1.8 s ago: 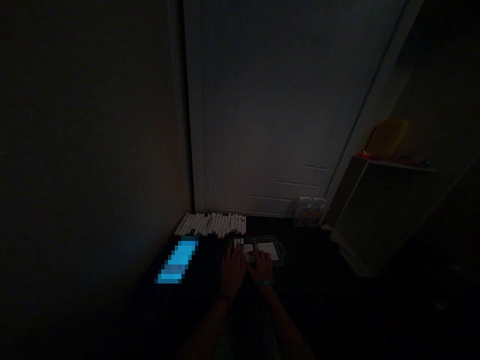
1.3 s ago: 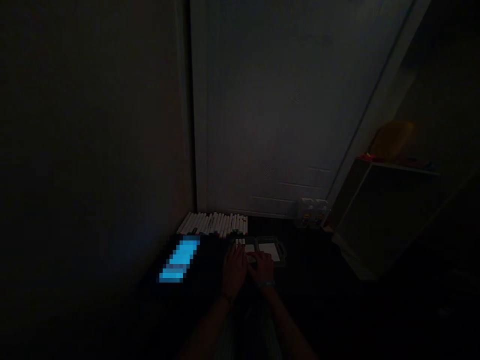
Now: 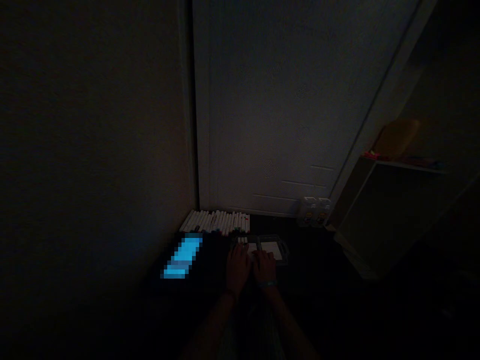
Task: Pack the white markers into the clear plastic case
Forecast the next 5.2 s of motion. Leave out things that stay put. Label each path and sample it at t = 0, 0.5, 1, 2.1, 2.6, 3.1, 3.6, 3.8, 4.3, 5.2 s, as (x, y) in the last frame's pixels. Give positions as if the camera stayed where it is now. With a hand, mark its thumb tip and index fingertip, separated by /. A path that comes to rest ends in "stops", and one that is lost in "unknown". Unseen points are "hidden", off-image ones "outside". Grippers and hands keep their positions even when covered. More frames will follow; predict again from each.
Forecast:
white marker: (248, 223) (248, 223) (248, 223) (248, 223) (248, 223) (248, 223) (248, 223) (250, 222) (261, 219) (254, 246)
right hand: (258, 260)/(254, 253) (258, 259)/(256, 252) (257, 259)/(260, 245) (263, 243)/(263, 239) (252, 229)/(251, 226) (252, 230)/(252, 227) (248, 231)/(251, 225) (251, 230)/(253, 225) (257, 227)/(256, 224) (252, 269)/(249, 260)

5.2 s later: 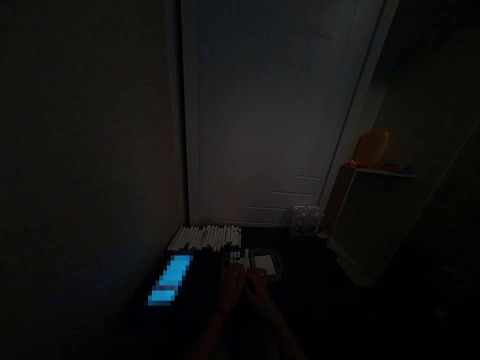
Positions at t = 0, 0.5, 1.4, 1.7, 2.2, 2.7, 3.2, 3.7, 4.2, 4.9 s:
white marker: (247, 261) (250, 261) (246, 264) (241, 269) (242, 269) (245, 269) (245, 268) (243, 270) (243, 272) (246, 269)
left hand: (243, 273)/(247, 270) (243, 271)/(248, 265) (246, 273)/(247, 268) (243, 270)/(236, 257) (234, 267)/(232, 263) (233, 266)/(236, 268) (232, 265)/(234, 269) (231, 266)/(233, 267) (229, 266)/(233, 269) (233, 267)/(236, 270)
right hand: (246, 287)/(242, 277) (251, 278)/(245, 275) (250, 280)/(253, 266) (249, 279)/(250, 272) (252, 274)/(251, 271) (260, 270)/(257, 266) (260, 269)/(259, 267) (258, 271)/(255, 270) (258, 272)/(254, 271) (262, 269)/(259, 267)

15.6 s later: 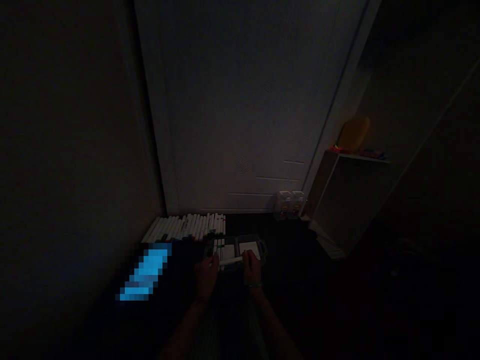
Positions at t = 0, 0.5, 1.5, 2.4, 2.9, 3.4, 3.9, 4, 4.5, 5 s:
left hand: (219, 254)/(221, 264) (216, 254)/(219, 256) (218, 253)/(219, 253) (216, 254)/(218, 253) (217, 254)/(218, 254) stops

